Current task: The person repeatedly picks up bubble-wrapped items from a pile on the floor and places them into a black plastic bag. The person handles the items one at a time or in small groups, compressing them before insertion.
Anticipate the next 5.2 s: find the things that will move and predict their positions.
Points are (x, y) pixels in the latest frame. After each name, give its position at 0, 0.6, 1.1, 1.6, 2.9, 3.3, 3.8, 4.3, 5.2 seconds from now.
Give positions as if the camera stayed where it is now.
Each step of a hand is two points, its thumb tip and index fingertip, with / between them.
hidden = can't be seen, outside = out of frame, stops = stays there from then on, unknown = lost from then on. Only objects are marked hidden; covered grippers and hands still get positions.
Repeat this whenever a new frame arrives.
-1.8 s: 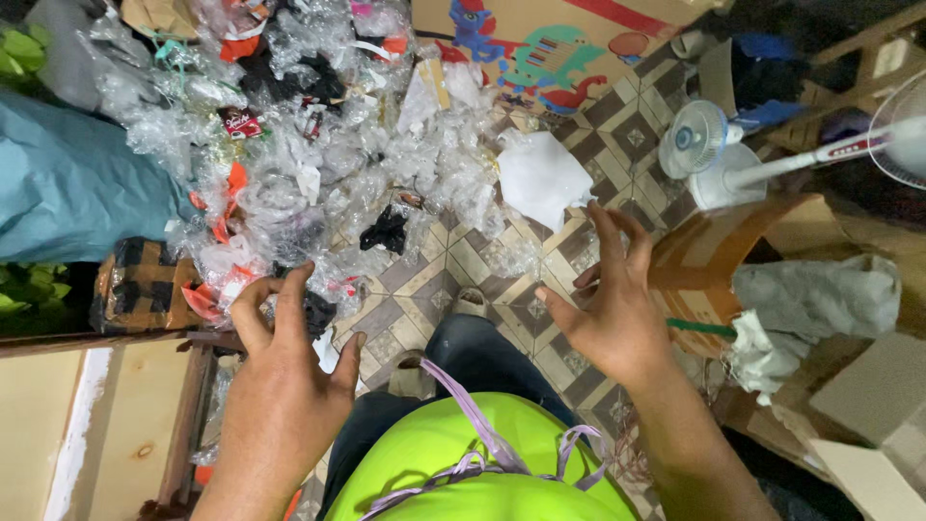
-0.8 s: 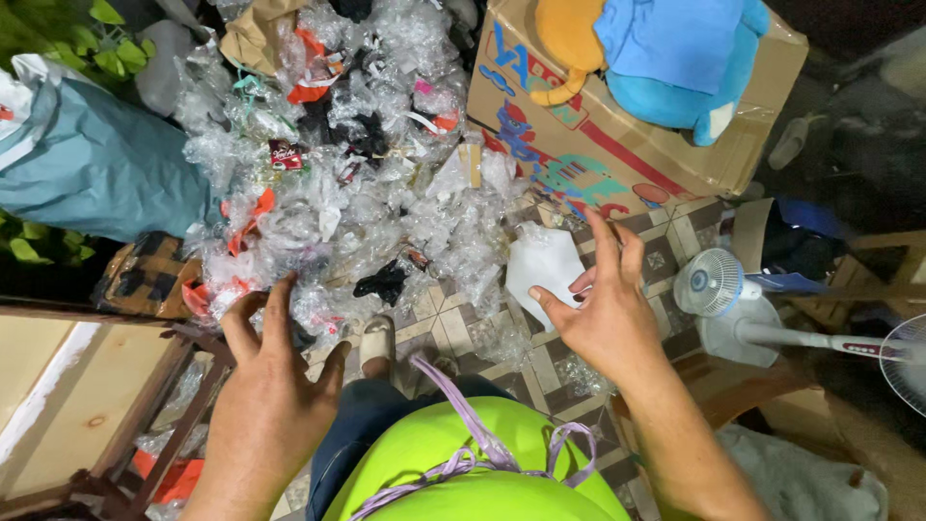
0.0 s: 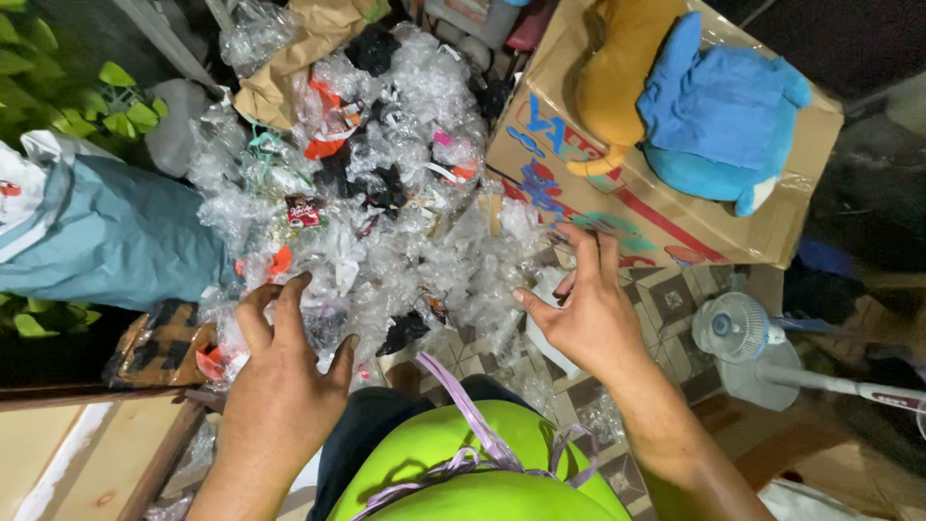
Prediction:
bubble wrap with pink label: (447, 149) (447, 149) (447, 149) (447, 149) (370, 176) (370, 190) (370, 185) (346, 188) (332, 175)
clear bubble wrap wad: (438, 95) (438, 95) (438, 95) (438, 95) (438, 95) (438, 95) (386, 139) (330, 113) (315, 53)
left hand: (355, 344)/(299, 269) (331, 275)/(282, 229) (354, 234)/(321, 194) (354, 200)/(332, 172) (378, 224)/(350, 173) (364, 220)/(358, 188) (363, 218)/(354, 183) (333, 222)/(323, 186) (327, 224)/(273, 160)
right hand: (523, 297)/(568, 225) (489, 216)/(520, 168) (479, 195)/(498, 149) (475, 196)/(484, 161) (403, 205)/(405, 202) (453, 158)/(492, 129) (441, 163)/(448, 156) (418, 167)/(411, 137) (401, 170)/(404, 119)

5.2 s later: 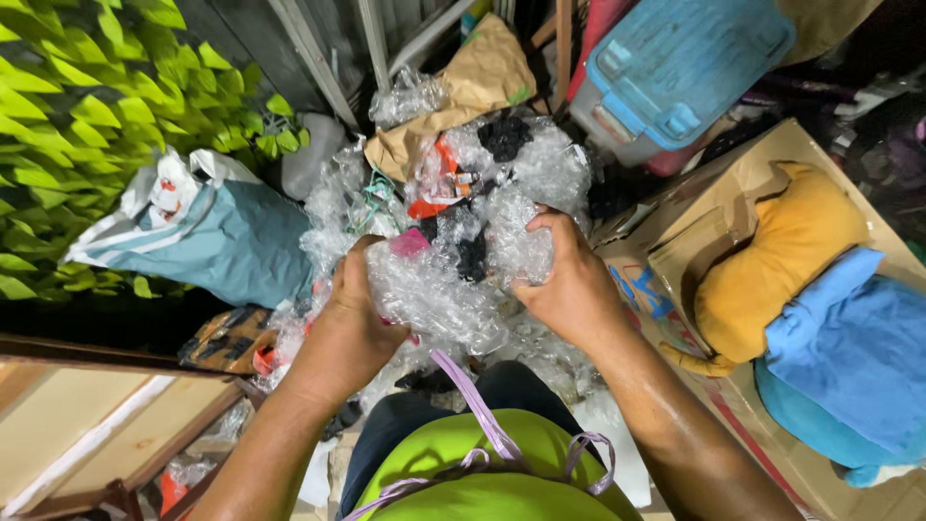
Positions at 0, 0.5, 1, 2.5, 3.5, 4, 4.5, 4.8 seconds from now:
bubble wrap with pink label: (431, 292) (415, 300) (433, 290) (542, 467) outside outside outside outside
clear bubble wrap wad: (518, 239) (529, 259) (583, 234) (814, 443) outside outside outside outside
left hand: (406, 331)/(365, 241) (358, 317)/(352, 245) (393, 340)/(362, 227) outside/(455, 436) outside outside outside outside
right hand: (515, 281)/(538, 223) (550, 278)/(549, 224) (563, 279)/(583, 197) (664, 374)/(670, 303) outside/(518, 508) outside outside outside

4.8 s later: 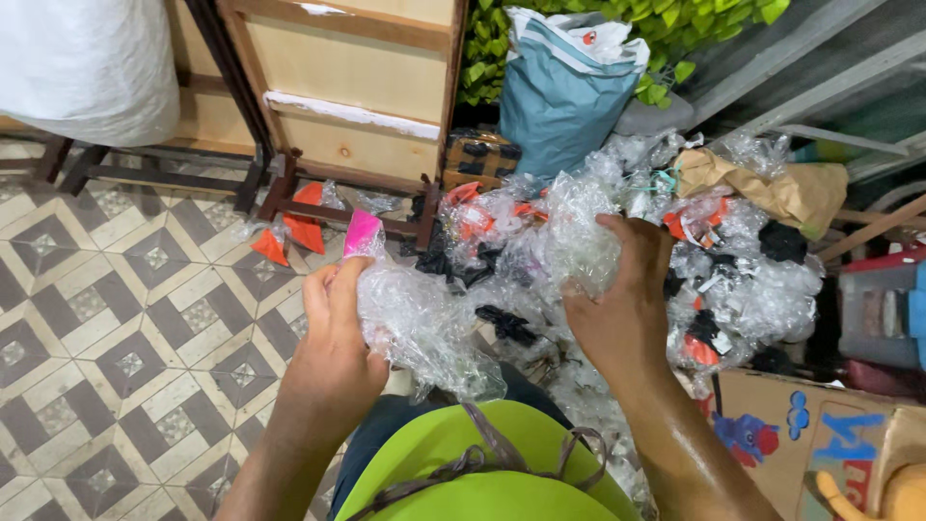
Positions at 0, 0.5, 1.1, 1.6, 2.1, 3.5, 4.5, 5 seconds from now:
bubble wrap with pink label: (420, 321) (323, 328) (281, 337) (286, 331) (285, 330) (121, 327) outside outside
clear bubble wrap wad: (579, 234) (458, 227) (397, 199) (398, 186) (387, 186) (221, 185) (21, 152) outside
left hand: (369, 347)/(359, 257) (259, 357)/(250, 271) (227, 385)/(192, 300) (244, 371)/(195, 304) (236, 377)/(198, 300) (55, 380)/(19, 300) outside outside
right hand: (574, 288)/(604, 220) (473, 271)/(476, 217) (433, 241)/(413, 179) (426, 221)/(414, 167) (418, 215)/(399, 160) (262, 237)/(220, 151) (71, 176)/(15, 123) outside

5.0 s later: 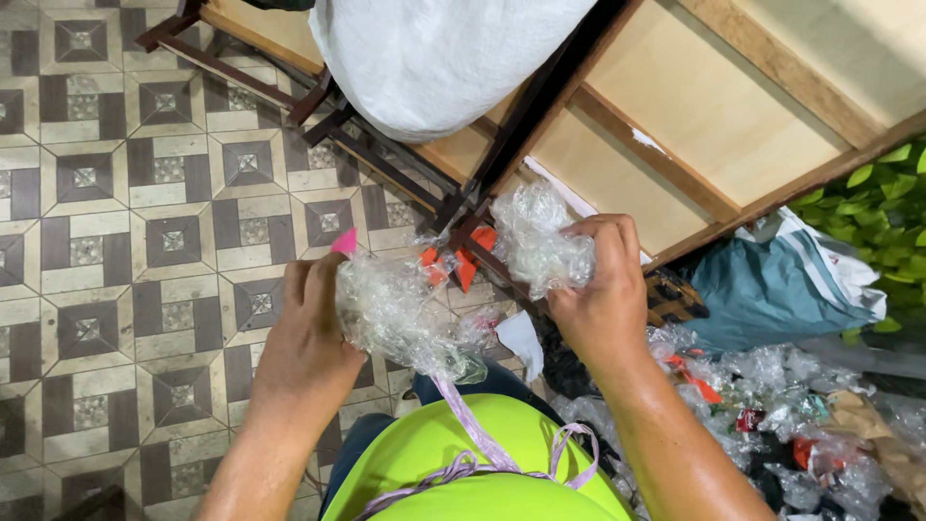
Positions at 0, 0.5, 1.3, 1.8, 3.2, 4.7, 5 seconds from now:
bubble wrap with pink label: (402, 316) (390, 235) (246, 158) (162, 103) outside outside outside
clear bubble wrap wad: (543, 239) (548, 123) (380, 61) outside outside outside outside
left hand: (365, 313)/(341, 251) (348, 256)/(313, 174) (188, 173)/(156, 81) (119, 124)/(73, 21) outside outside outside
right hand: (559, 269)/(577, 222) (553, 185)/(577, 104) (414, 117)/(418, 55) (331, 57)/outside outside outside outside

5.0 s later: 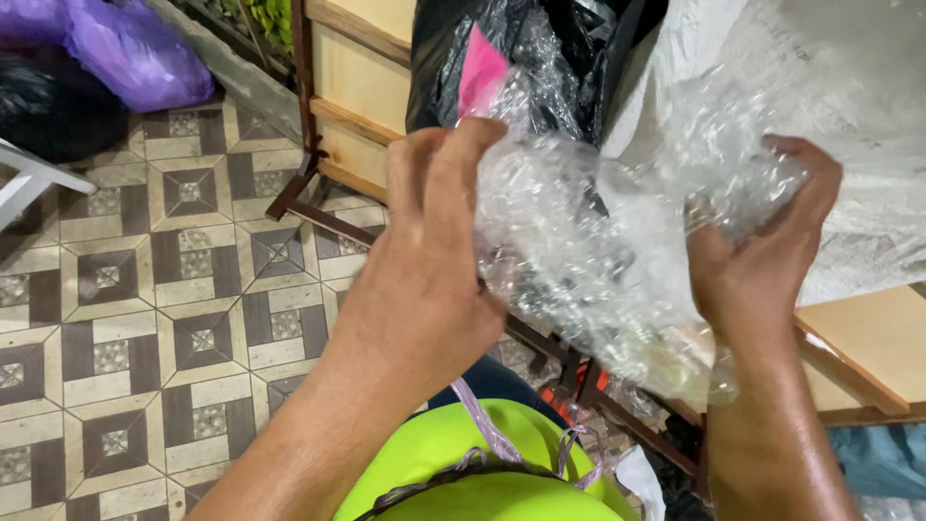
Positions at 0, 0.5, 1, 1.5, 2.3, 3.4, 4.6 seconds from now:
bubble wrap with pink label: (572, 253) (594, 244) (591, 246) (569, 238) (416, 93) (461, 101) (461, 101)
clear bubble wrap wad: (728, 149) outside outside outside stops
black plastic bag: (518, 80) (518, 80) (518, 80) (518, 80) (458, 140) (473, 129) (494, 141)
crumpled clear plastic wrap: (534, 224) (534, 224) (534, 224) (534, 224) (534, 224) (452, 214) (468, 231)
left hand: (467, 278)/(484, 130) (494, 291)/(511, 143) (504, 279)/(524, 155) (525, 258)/(543, 111) (366, 205)/(364, 217) (391, 210)/(385, 225) (382, 219)/(371, 232)
right hand: (702, 197)/(771, 145) (560, 6)/outside (503, 52)/outside (564, 297)/(564, 196) (427, 116)/(442, 51) (477, 241)/(472, 193) (620, 236)/(634, 188)

